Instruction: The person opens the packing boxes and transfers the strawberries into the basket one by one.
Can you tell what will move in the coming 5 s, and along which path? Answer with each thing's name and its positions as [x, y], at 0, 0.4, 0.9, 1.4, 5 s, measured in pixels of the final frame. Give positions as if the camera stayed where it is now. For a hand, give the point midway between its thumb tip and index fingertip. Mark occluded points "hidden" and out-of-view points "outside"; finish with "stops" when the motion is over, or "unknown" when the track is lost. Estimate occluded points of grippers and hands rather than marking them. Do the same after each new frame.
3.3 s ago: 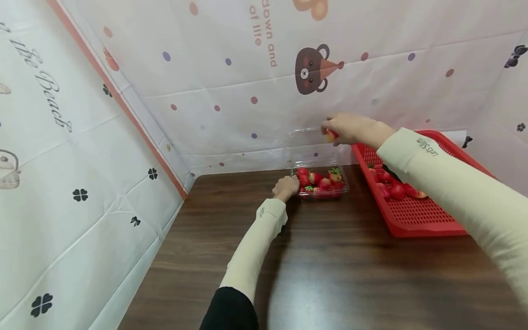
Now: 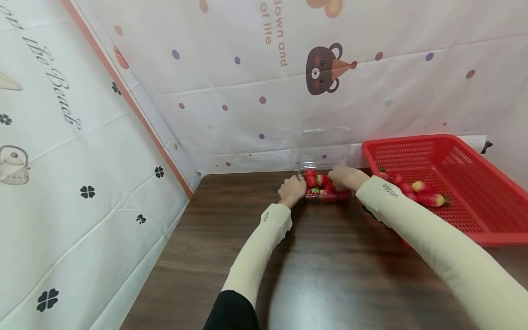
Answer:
right hand: [339, 186] [336, 183] [335, 180] [336, 177] [372, 149]

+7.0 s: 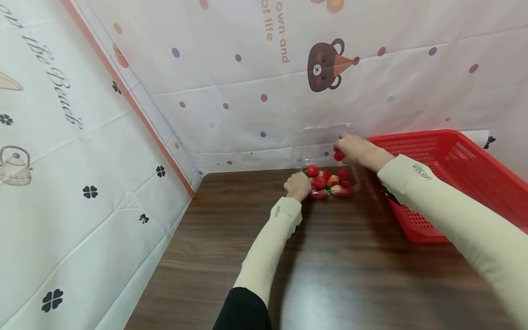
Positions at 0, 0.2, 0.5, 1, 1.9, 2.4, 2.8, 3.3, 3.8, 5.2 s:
small red strawberry: [339, 155] [342, 149] [356, 139] [375, 133] [411, 142] hidden hidden hidden [397, 170] hidden
red strawberry: [343, 175] [343, 175] [343, 175] [343, 175] [343, 175] [343, 175] [343, 175] [343, 175] hidden [340, 156]
right hand: [343, 157] [345, 151] [361, 142] [380, 137] [418, 148] unknown

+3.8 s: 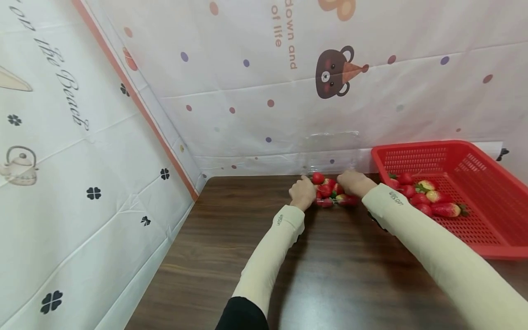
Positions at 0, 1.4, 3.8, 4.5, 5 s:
red strawberry: hidden [347, 163] [416, 170] [422, 178] [422, 178]
right hand: [350, 190] [350, 165] [420, 181] [400, 158] [352, 188]

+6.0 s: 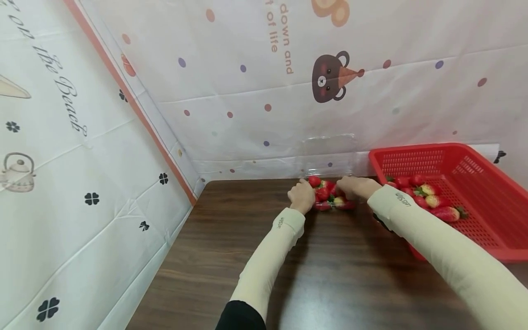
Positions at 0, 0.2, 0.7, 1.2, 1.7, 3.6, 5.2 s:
dark red strawberry: hidden hidden [350, 174] [376, 159] [397, 158] [404, 180] [403, 180]
right hand: [349, 199] [347, 197] [352, 182] [379, 168] [401, 164] [408, 177] [343, 202]

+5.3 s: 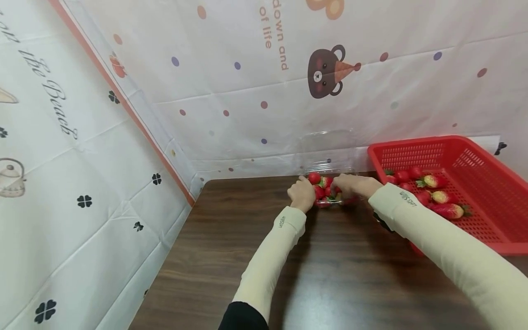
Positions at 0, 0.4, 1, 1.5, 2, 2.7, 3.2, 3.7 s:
pale strawberry with green leaves: [340, 196] [340, 191] [346, 172] [366, 152] [397, 137] [445, 151] [419, 172] hidden
right hand: [342, 199] [341, 193] [347, 177] [369, 157] [403, 139] [457, 152] [429, 177] [412, 185]

